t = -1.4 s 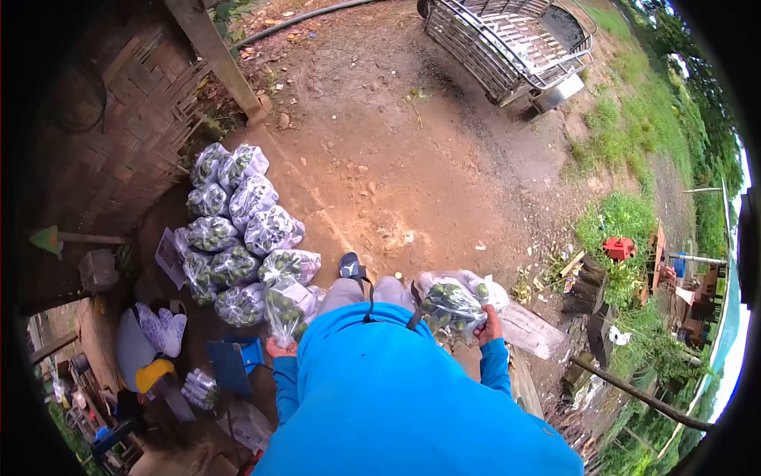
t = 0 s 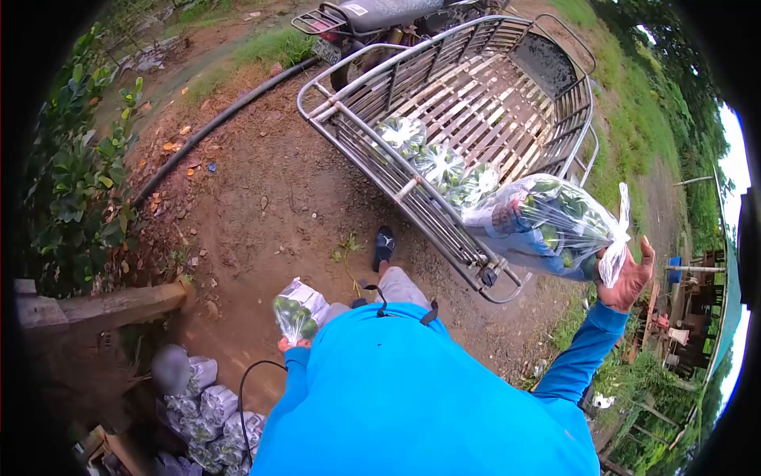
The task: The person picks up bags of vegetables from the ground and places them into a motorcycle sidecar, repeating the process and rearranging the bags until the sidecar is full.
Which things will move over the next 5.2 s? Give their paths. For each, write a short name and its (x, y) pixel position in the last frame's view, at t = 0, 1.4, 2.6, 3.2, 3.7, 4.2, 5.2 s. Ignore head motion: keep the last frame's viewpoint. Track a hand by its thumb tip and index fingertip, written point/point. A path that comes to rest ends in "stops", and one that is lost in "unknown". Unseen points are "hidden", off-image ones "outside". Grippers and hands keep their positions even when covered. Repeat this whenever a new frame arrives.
clear bag of green vegetables: (549, 226) (383, 123) (375, 124) stops
clear bag of green vegetables: (298, 312) (283, 225) (257, 80) (490, 62) (532, 153) (524, 171) (520, 169)
left hand: (281, 334)/(292, 326) (265, 233)/(274, 236) (235, 37)/(245, 49) (502, 9)/(498, 17) (549, 144)/(542, 145) (538, 168)/(533, 161) (507, 175)/(509, 174)
right hand: (645, 241)/(614, 220) (367, 103)/(378, 108) (434, 146)/(437, 140) (529, 207)/(541, 206) (535, 208)/(542, 211) (532, 205)/(540, 205) (530, 199)/(536, 200)

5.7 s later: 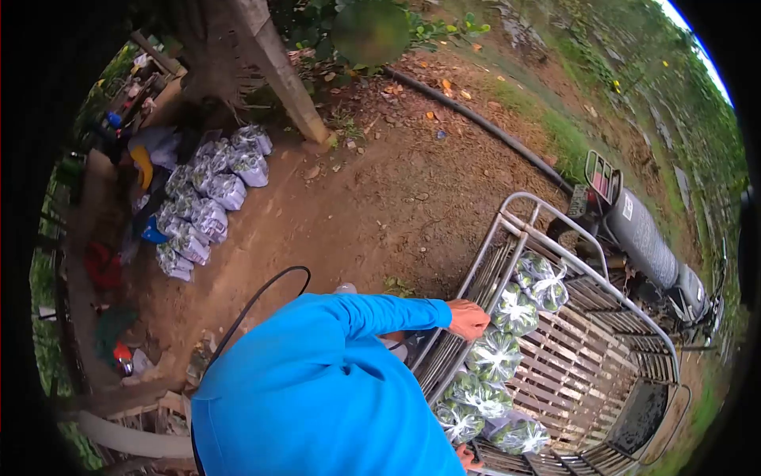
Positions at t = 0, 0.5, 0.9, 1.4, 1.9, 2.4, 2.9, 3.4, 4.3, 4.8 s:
left hand: (479, 326)/(475, 325) (249, 276)/(251, 280) (200, 302)/(206, 305) (181, 277)/(185, 279) (161, 289)/(164, 289) (152, 264)/(155, 266) (178, 285)/(181, 288) (173, 259)/(175, 261) (159, 209)/(157, 206) (162, 211)/(159, 209)
right hand: (467, 441)/(466, 449) (439, 364)/(449, 374) (343, 291)/(345, 277) (271, 224)/(276, 223) (189, 214)/(194, 214) (178, 243)/(184, 245) (219, 224)/(223, 227) (208, 212)/(211, 213) (166, 183)/(165, 178) (169, 182)/(167, 178)

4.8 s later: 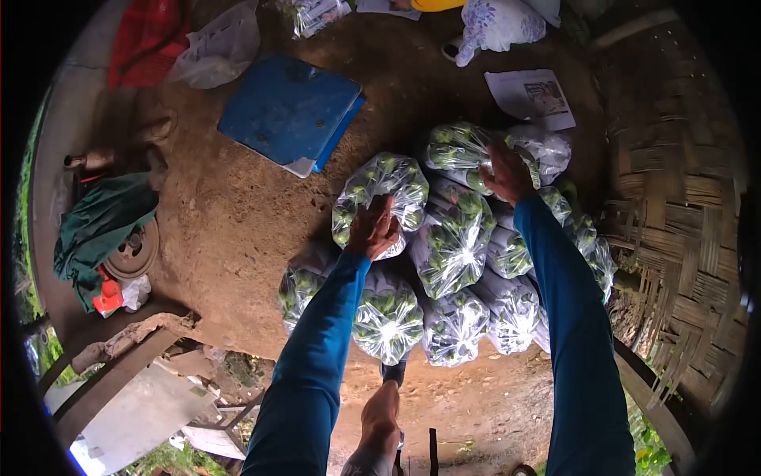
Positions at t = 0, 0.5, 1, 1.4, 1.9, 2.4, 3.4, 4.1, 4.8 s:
clear bag of green vegetables: (470, 155) (472, 155) (472, 158) (469, 159) (474, 168) (520, 402) outside outside outside
clear bag of green vegetables: (380, 202) (380, 204) (379, 203) (380, 203) (380, 201) (376, 209) (465, 469) outside outside
left hand: (394, 216)/(391, 200) (398, 228)/(393, 206) (395, 228)/(390, 207) (397, 230)/(390, 208) (397, 229)/(392, 205) (395, 233)/(379, 216) outside outside outside
right hand: (485, 167)/(491, 143) (484, 168)/(493, 149) (478, 166)/(494, 154) (488, 160)/(492, 163) (506, 178)/(506, 181) outside outside outside outside

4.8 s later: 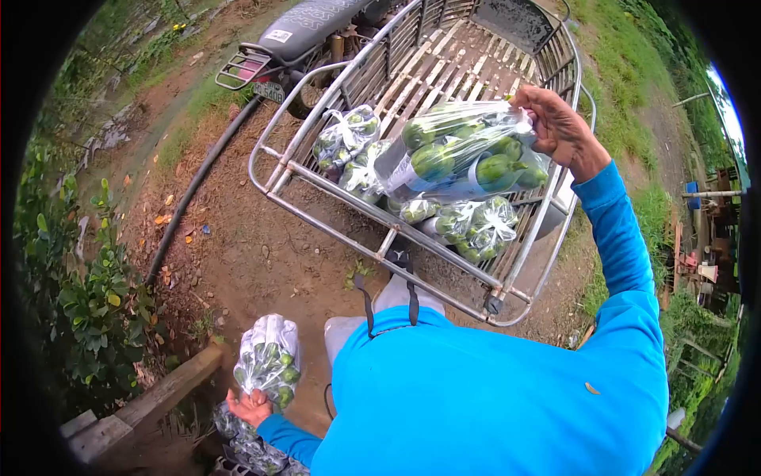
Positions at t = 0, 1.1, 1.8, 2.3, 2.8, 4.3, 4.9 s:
clear bag of green vegetables: (464, 152) (474, 138) (491, 137) (489, 135) (476, 132) hidden hidden
clear bag of green vegetables: (268, 361) (422, 79) (458, 114) (446, 117) (431, 115) hidden hidden
left hand: (226, 389)/(243, 390) (379, 25)/(397, 47) (446, 101)/(449, 109) (441, 105)/(443, 112) (454, 183)/(456, 185) (363, 467)/(365, 464) outside
right hand: (525, 90)/(522, 103) (480, 156)/(477, 141) (488, 155)/(490, 144) (485, 151)/(488, 143) (479, 151)/(482, 139) (291, 403)/(291, 395) outside

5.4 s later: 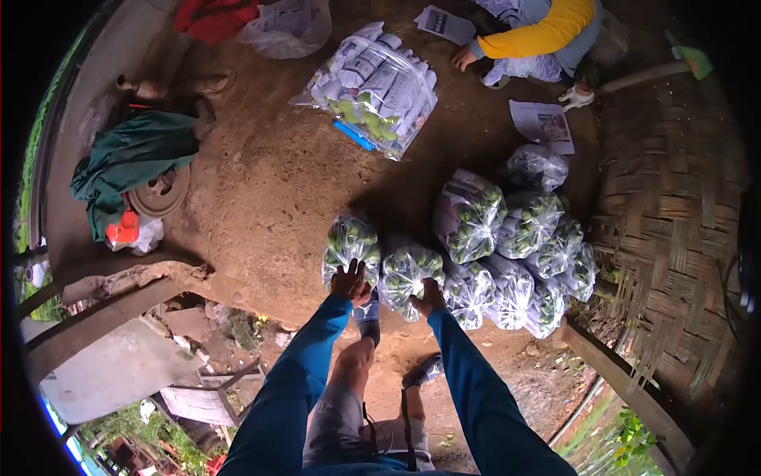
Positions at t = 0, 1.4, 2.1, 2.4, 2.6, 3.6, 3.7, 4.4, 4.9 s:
clear bag of green vegetables: (411, 277) (409, 277) (410, 278) (407, 303) (406, 339) (395, 470) (391, 473) outside outside
clear bag of green vegetables: (351, 250) (352, 253) (353, 253) (351, 252) (348, 253) (297, 371) (315, 374) (485, 375) (521, 436)
left hand: (364, 281)/(361, 258) (358, 271)/(355, 260) (364, 278)/(356, 254) (361, 278)/(354, 255) (357, 282)/(347, 261) (305, 415)/(303, 410) (329, 421)/(327, 416) (476, 414)/(475, 411) (522, 460)/(524, 452)
right hand: (410, 294)/(424, 277) (412, 288)/(413, 279) (408, 302)/(413, 295) (399, 349)/(407, 336) (403, 383)/(413, 369) outside outside outside outside

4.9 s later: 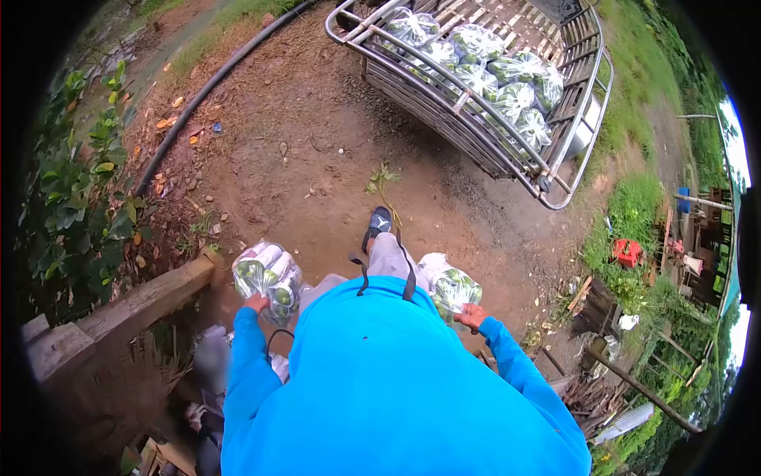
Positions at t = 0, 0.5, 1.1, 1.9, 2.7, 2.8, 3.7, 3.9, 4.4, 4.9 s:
clear bag of green vegetables: (451, 289) (564, 202) (516, 6) (450, 10) stops
clear bag of green vegetables: (268, 281) (306, 170) (321, 117) (328, 118) (317, 105) (316, 97) outside outside outside outside
left hand: (267, 300)/(265, 296) (303, 189)/(298, 192) (330, 135)/(323, 140) (338, 126)/(330, 135) (310, 116)/(306, 124) (303, 99)/(294, 107) outside outside outside outside
right hand: (453, 318)/(454, 315) (623, 200)/(624, 213) outside outside (458, 21)/(462, 16) (473, 37)/(475, 33) (581, 103)/(587, 96) (580, 103)/(585, 97) (579, 99)/(583, 94) (575, 98)/(580, 93)

